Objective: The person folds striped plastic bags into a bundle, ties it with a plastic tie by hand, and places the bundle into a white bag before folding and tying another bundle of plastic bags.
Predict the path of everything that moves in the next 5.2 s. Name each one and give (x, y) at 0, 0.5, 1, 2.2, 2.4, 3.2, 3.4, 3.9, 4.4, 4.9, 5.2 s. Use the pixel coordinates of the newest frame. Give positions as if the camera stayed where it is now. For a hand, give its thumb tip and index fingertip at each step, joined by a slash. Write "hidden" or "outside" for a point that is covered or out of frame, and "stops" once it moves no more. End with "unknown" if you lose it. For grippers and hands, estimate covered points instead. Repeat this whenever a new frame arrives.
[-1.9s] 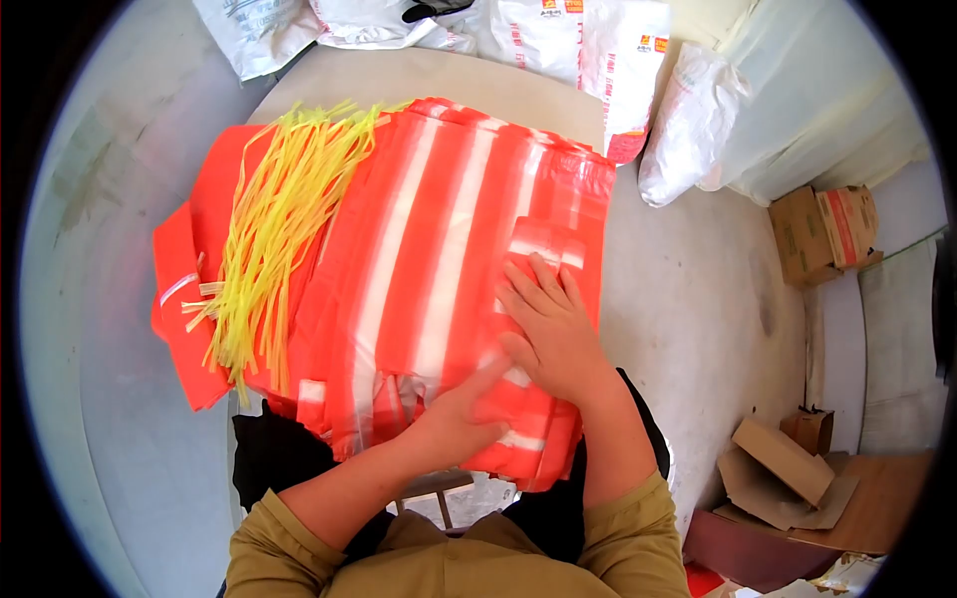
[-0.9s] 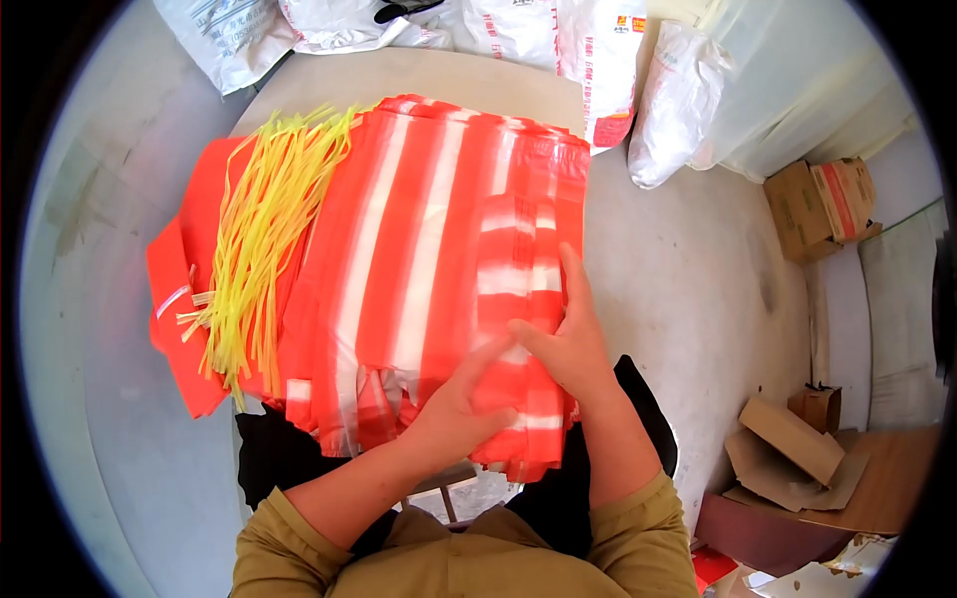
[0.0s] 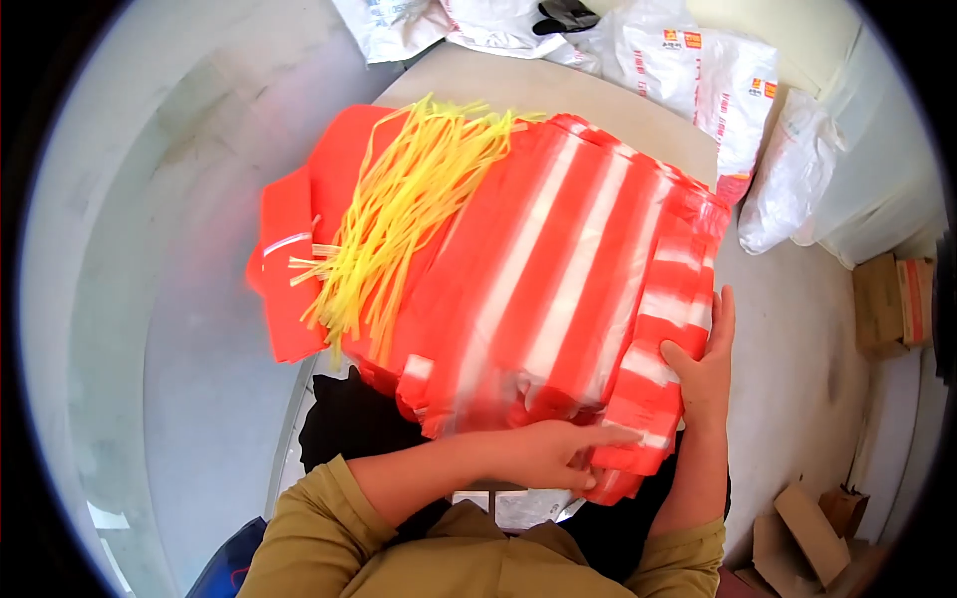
folded bundle of red-and-white striped bags: (655, 359) (654, 359) (657, 368) (664, 383) (660, 382) (650, 370) (649, 372) (648, 371) (648, 386) (652, 385) (663, 391)
yellow plastic tie: hidden hidden (445, 257) (623, 332) (631, 333) (637, 350) (652, 359) (681, 353) (636, 331) (639, 333) (646, 348)
left hand: (588, 487)/(632, 441) (403, 292)/(384, 285) (433, 280)/(434, 285) (675, 379)/(660, 353) (671, 377)/(656, 349) (654, 363)/(641, 338) (656, 365)/(635, 328) (656, 366)/(634, 330) (632, 359)/(636, 345) (600, 347)/(597, 339) (630, 370)/(629, 364)
right hand: (670, 342)/(721, 289) (666, 341)/(720, 285) (672, 344)/(705, 294) (691, 364)/(710, 314) (695, 376)/(705, 332) (722, 390)/(718, 370) (697, 379)/(701, 355) (717, 368)/(719, 357) (660, 362)/(652, 353) (661, 359)/(654, 349) (655, 366)/(651, 355)

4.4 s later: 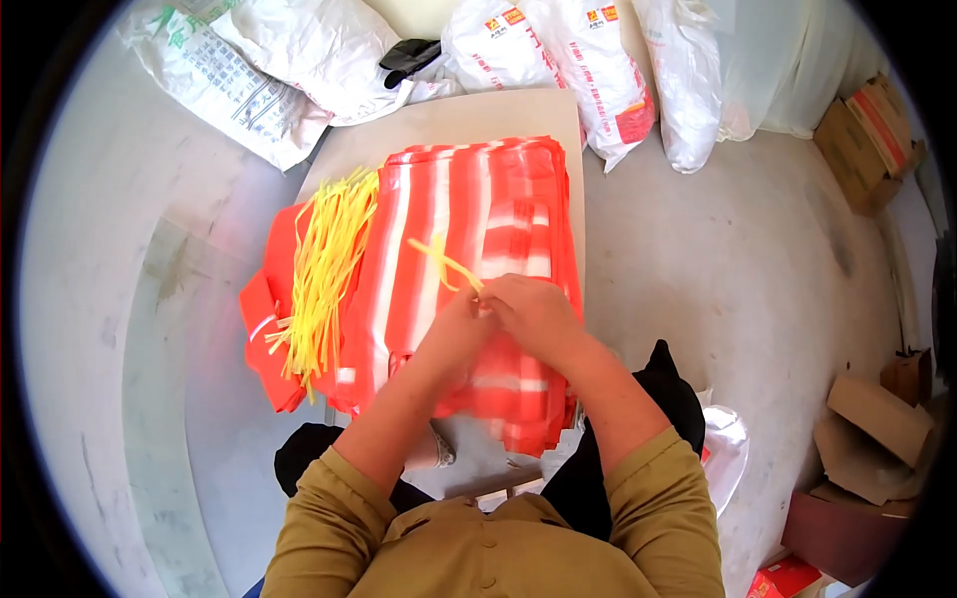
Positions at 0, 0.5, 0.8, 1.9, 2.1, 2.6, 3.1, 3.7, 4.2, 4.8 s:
yellow plastic tie: (476, 287) (475, 287) (472, 296) (500, 290) (503, 292) (503, 295) (508, 296) (508, 297) (490, 295) (487, 279)
left hand: (498, 312)/(502, 299) (454, 312)/(450, 307) (462, 318)/(464, 314) (491, 295)/(493, 288) (492, 292)/(490, 287) (477, 294)/(467, 294) (480, 295)/(461, 303) (480, 294)/(468, 298) (473, 293)/(462, 296) (464, 291)/(462, 259)
right hand: (494, 302)/(487, 298) (494, 299)/(487, 294) (488, 307)/(484, 300) (513, 302)/(510, 286) (513, 300)/(514, 291) (532, 297)/(525, 282) (542, 304)/(536, 289) (537, 299)/(539, 300) (502, 286)/(517, 303) (497, 292)/(510, 301)

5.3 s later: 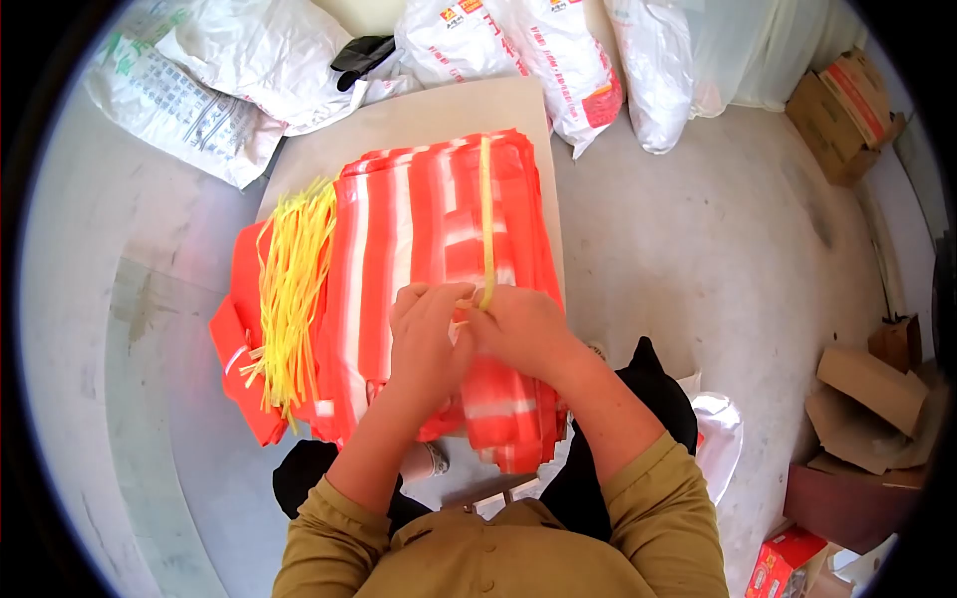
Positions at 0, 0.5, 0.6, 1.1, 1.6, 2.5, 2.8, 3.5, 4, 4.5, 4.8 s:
folded bundle of red-and-white striped bags: (490, 329) (486, 332) (487, 332) (487, 334) (487, 334) (487, 336) (489, 336) (462, 356) (483, 365) (506, 371) (517, 389)
yellow plastic tie: (484, 299) (473, 296) (474, 302) (473, 309) (472, 312) (479, 317) (482, 317) (456, 343) (477, 352) (505, 361) (517, 384)
left hand: (461, 323)/(467, 288) (471, 310)/(471, 315) (469, 308)/(472, 315) (469, 326)/(468, 319) (465, 320)/(465, 316) (451, 310)/(446, 309) (451, 321)/(442, 301) (438, 357)/(460, 342) (456, 356)/(479, 352) (494, 392)/(497, 372) (519, 447)/(512, 405)
right hand: (472, 311)/(482, 318) (481, 314)/(486, 310) (484, 320)/(486, 309) (484, 314)/(471, 300) (479, 312)/(472, 302) (509, 333)/(501, 309) (516, 316)/(512, 294) (494, 328)/(502, 281) (507, 347)/(509, 298) (523, 322)/(534, 269) (520, 326)/(549, 272)

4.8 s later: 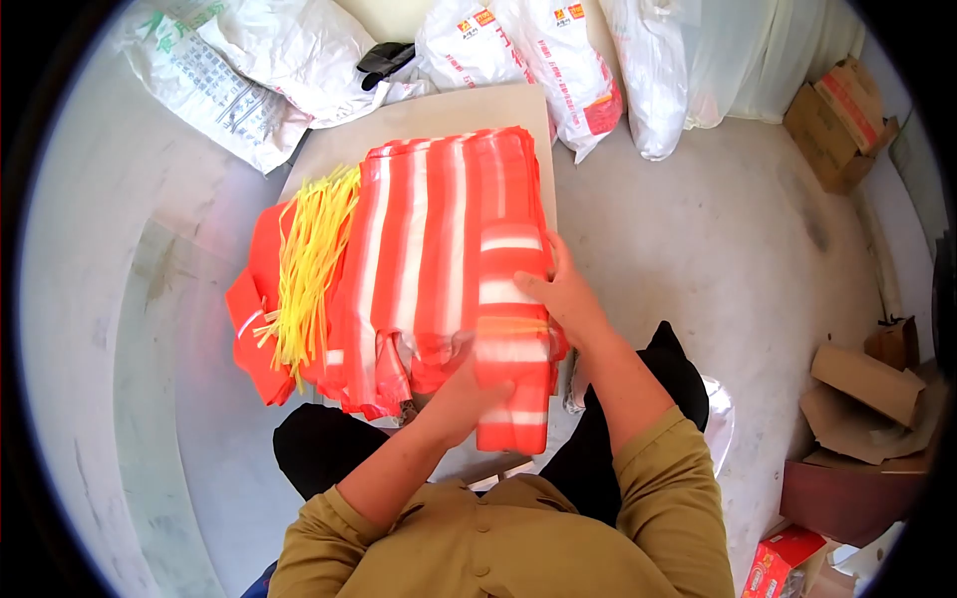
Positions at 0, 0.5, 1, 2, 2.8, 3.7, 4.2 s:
folded bundle of red-and-white striped bags: (513, 332) (508, 356) (561, 405) (669, 462) (666, 458) stops
yellow plastic tie: (513, 327) (511, 346) (560, 383) (667, 461) (663, 460) stops
left hand: (513, 382)/(508, 350) (489, 405)/(498, 395) (553, 470)/(556, 432) (581, 463)/(582, 474) (587, 468)/(585, 481) stops
right hand: (516, 274)/(543, 236) (532, 278)/(564, 236) (574, 396)/(572, 361) (665, 469)/(678, 451) (644, 492)/(669, 472) (652, 487)/(665, 479) (622, 501)/(627, 492)

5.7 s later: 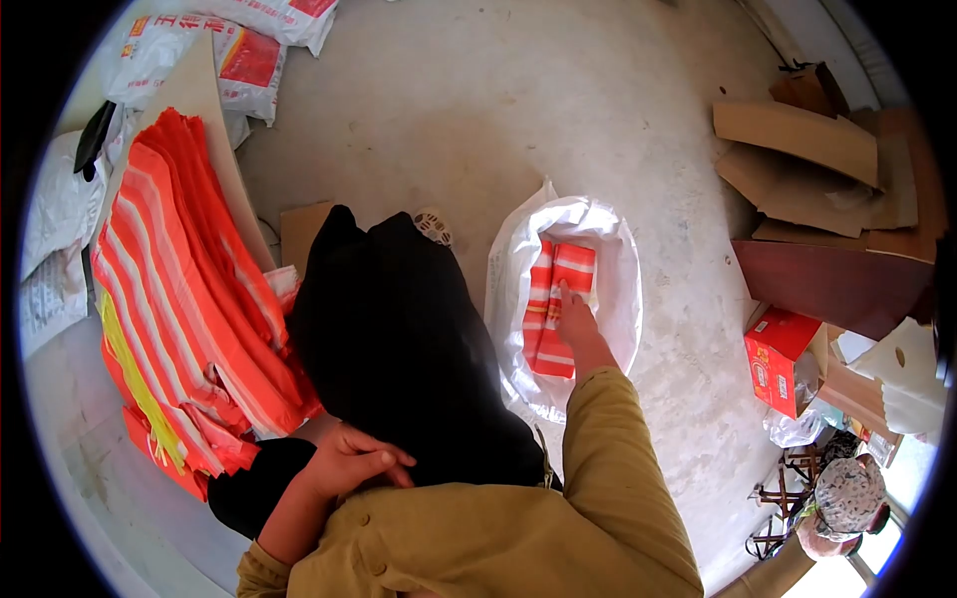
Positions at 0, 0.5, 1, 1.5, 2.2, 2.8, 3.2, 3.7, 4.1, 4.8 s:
left hand: (390, 455)/(407, 461) (388, 457)/(405, 461) (390, 455)/(402, 462) (388, 456)/(407, 462) (339, 470)/(358, 455) (325, 436)/(335, 431) (323, 442)/(332, 434) (321, 439)/(331, 432) (320, 444)/(328, 435) (232, 410)/(198, 385)
right hand: (562, 319)/(562, 281) (557, 315)/(554, 283) (555, 317)/(552, 275) (560, 321)/(556, 291) (470, 273)/(459, 262) (511, 269)/(497, 261) (499, 253)/(485, 247) (354, 302)/(367, 226) (303, 367)/(276, 325) (303, 371)/(284, 343)

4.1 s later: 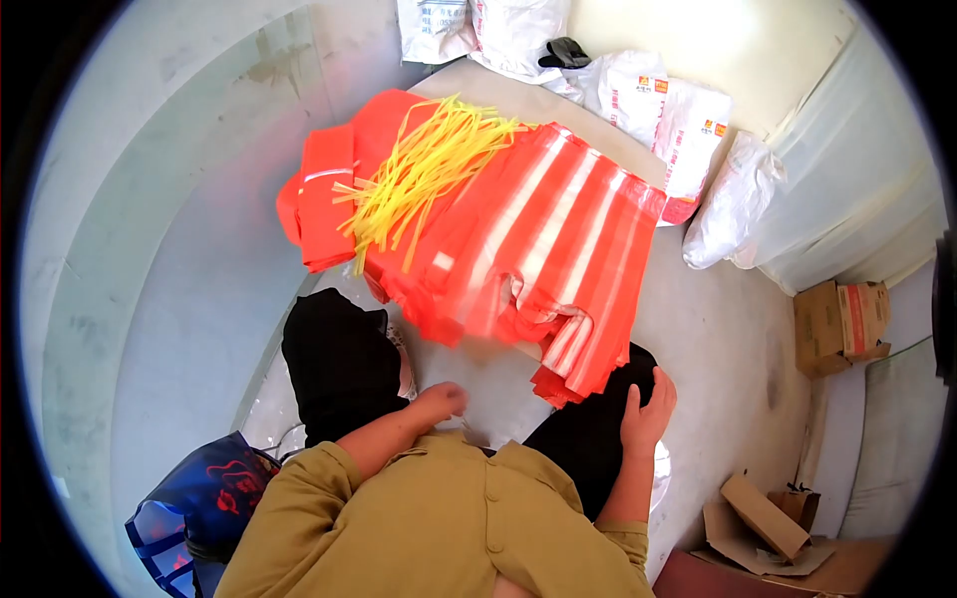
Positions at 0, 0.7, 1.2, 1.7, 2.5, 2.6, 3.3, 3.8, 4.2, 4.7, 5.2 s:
stack of flat red-and-white striped bags: (544, 247) (544, 247) (554, 247) (557, 246) (559, 236) stops
left hand: (468, 398)/(466, 399) (516, 323)/(515, 281) (527, 302)/(524, 302) (537, 287)/(534, 296) (479, 203)/(479, 201) (485, 196)/(483, 194) (496, 256)/(471, 227) (448, 291)/(441, 252) (515, 265)/(518, 224) (545, 268)/(554, 246) (530, 291)/(543, 287)
right hand: (635, 388)/(657, 369) (636, 390)/(650, 375) (635, 388)/(648, 375) (593, 354)/(609, 319) (575, 265)/(573, 255) (577, 263)/(574, 256) (570, 269)/(567, 260) (554, 318)/(540, 295) (546, 317)/(539, 301) (542, 318)/(539, 303) (548, 300)/(551, 290)

